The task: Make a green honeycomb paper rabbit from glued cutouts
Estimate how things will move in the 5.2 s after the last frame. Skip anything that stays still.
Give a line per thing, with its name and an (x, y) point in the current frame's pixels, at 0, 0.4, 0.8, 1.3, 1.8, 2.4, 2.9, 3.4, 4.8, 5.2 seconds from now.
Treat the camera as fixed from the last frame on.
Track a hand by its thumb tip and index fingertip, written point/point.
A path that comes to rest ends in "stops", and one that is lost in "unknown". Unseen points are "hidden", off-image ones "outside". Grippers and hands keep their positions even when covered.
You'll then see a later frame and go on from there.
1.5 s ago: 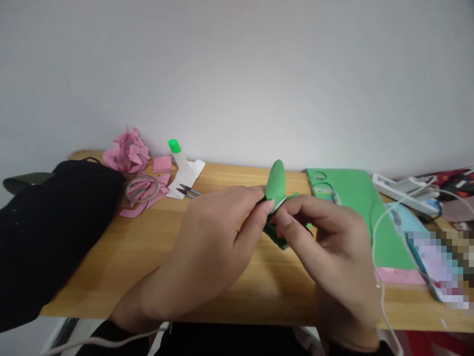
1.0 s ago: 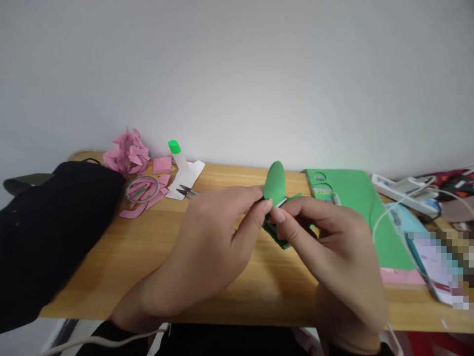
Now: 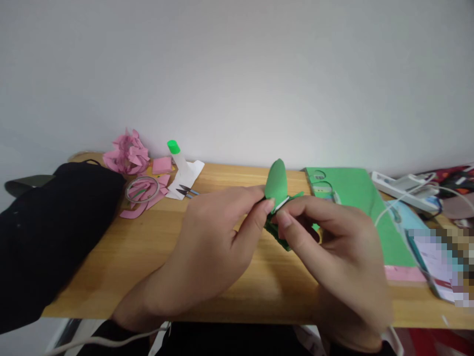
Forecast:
green paper rabbit: (278, 218) (280, 219) (282, 231) (284, 225) (206, 270) (186, 273) (232, 252) (273, 253) (268, 254) (275, 264)
white tape backing strip: (281, 204) (284, 206) (286, 211) (304, 212) (213, 188) hidden hidden hidden hidden hidden
white tape backing strip: hidden hidden hidden (296, 239) (204, 274) (183, 275) hidden hidden hidden (276, 270)
left hand: (268, 201)/(263, 221) (270, 204)/(273, 214) (268, 202)/(270, 217) (259, 192)/(262, 203) (186, 235)/(187, 243) (154, 247)/(158, 250) (198, 220)/(207, 228) (244, 228)/(249, 239) (242, 227)/(250, 228) (245, 210)/(241, 212)
right hand: (276, 214)/(277, 235) (283, 217)/(282, 236) (292, 228)/(293, 251) (310, 224)/(312, 248) (218, 192)/(218, 203) (187, 190)/(191, 190) (230, 235)/(226, 214) (268, 247)/(267, 230) (273, 247)/(258, 245) (279, 252)/(263, 215)

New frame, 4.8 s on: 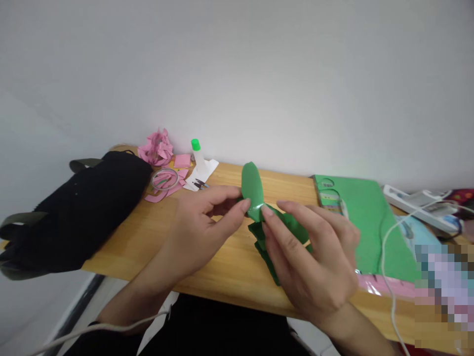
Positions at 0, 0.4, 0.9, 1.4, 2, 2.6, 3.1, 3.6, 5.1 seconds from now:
green paper rabbit: (267, 225) (273, 240) (265, 238) (274, 227) (274, 225) (274, 223) (271, 217) (272, 216) (231, 215)
white tape backing strip: hidden (273, 245) (263, 247) (270, 236) (272, 229) (272, 230) (266, 229) (269, 227) (258, 218)
left hand: (248, 203)/(255, 205) (252, 193)/(249, 197) (262, 201)/(254, 190) (271, 234)/(267, 225) (265, 226)/(261, 222) (267, 227)/(259, 221) (263, 225)/(263, 224) (262, 226)/(264, 224) (226, 218)/(220, 218)
right hand: (272, 224)/(260, 216) (277, 231)/(267, 202) (260, 239)/(257, 213) (267, 226)/(268, 201) (293, 230)/(291, 227) (300, 231)/(309, 219) (272, 230)/(273, 234) (277, 233)/(274, 235) (264, 218)/(264, 222)

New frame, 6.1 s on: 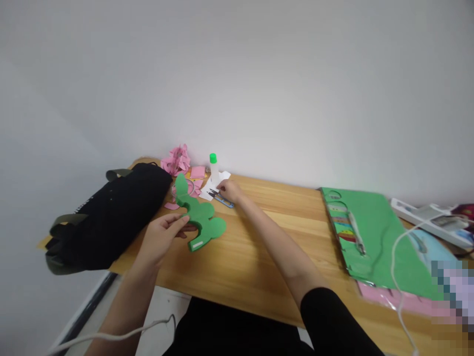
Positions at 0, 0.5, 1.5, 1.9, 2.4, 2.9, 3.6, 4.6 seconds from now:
green paper rabbit: (199, 213) (218, 209) (268, 220) (274, 227) (279, 230) (279, 252) (271, 252) (271, 252)
left hand: (194, 217)/(189, 217) (211, 212)/(205, 213) (263, 220)/(252, 220) (271, 229)/(260, 227) (272, 232)/(262, 226) (276, 243)/(267, 250) (204, 197)/(205, 200) (194, 194)/(194, 186)
right hand: (214, 191)/(215, 189) (225, 187)/(219, 186) (272, 247)/(269, 250) (285, 230)/(287, 216) (296, 241)/(288, 239) (286, 230)/(284, 229) (291, 230)/(288, 231) (289, 228)/(285, 233)

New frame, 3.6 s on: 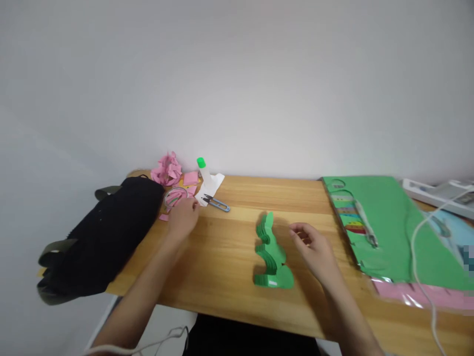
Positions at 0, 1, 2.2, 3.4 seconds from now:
roll of double-sided tape: (176, 198) (176, 197) (225, 238) (197, 231)
blue-grey thread snips: (216, 204) (216, 204) (216, 204) (235, 198)
left hand: (197, 205)/(200, 207) (186, 204)/(186, 195) (232, 240)/(226, 225) (204, 225)/(197, 211)
right hand: (290, 230)/(289, 230) (287, 229)/(285, 234) (227, 222)/(225, 217) (230, 192)/(233, 206)

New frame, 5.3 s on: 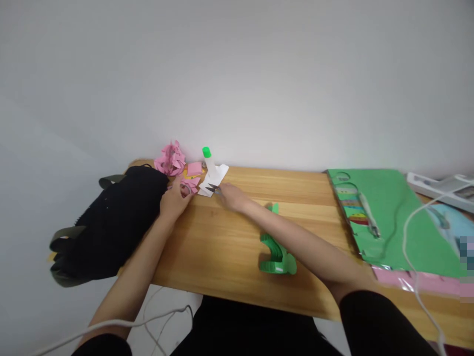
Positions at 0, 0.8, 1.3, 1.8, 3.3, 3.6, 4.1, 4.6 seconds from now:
small white piece of tape: hidden hidden (267, 215) (272, 225) hidden hidden (278, 233) (276, 237)
right hand: (220, 197)/(218, 194) (262, 209)/(259, 212) (270, 215)/(266, 218) (277, 227)/(271, 227) (288, 238)/(288, 222) (290, 242)/(286, 221) (279, 232)/(282, 238) (276, 234)/(276, 240)

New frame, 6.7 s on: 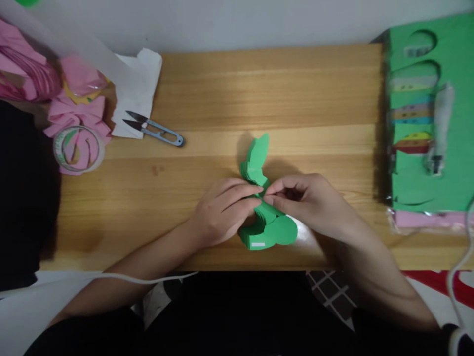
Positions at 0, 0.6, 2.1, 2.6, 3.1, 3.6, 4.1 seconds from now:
green paper rabbit: (265, 209) (266, 209) (266, 208) (268, 202) (268, 208) (268, 227) (268, 227)
small white piece of tape: (262, 196) (263, 197) (265, 196) (287, 179) (293, 206) (276, 231) hidden
left hand: (252, 205)/(261, 205) (251, 205)/(261, 204) (251, 205)/(261, 203) (252, 205)/(267, 200) (251, 204)/(259, 207) (267, 227)/(255, 219) (78, 118)/(86, 121)
right hand: (264, 199)/(263, 203) (268, 198)/(265, 200) (266, 199)/(267, 201) (286, 178)/(289, 182) (293, 208)/(294, 205) (282, 254)/(285, 238) (317, 175)/(304, 174)

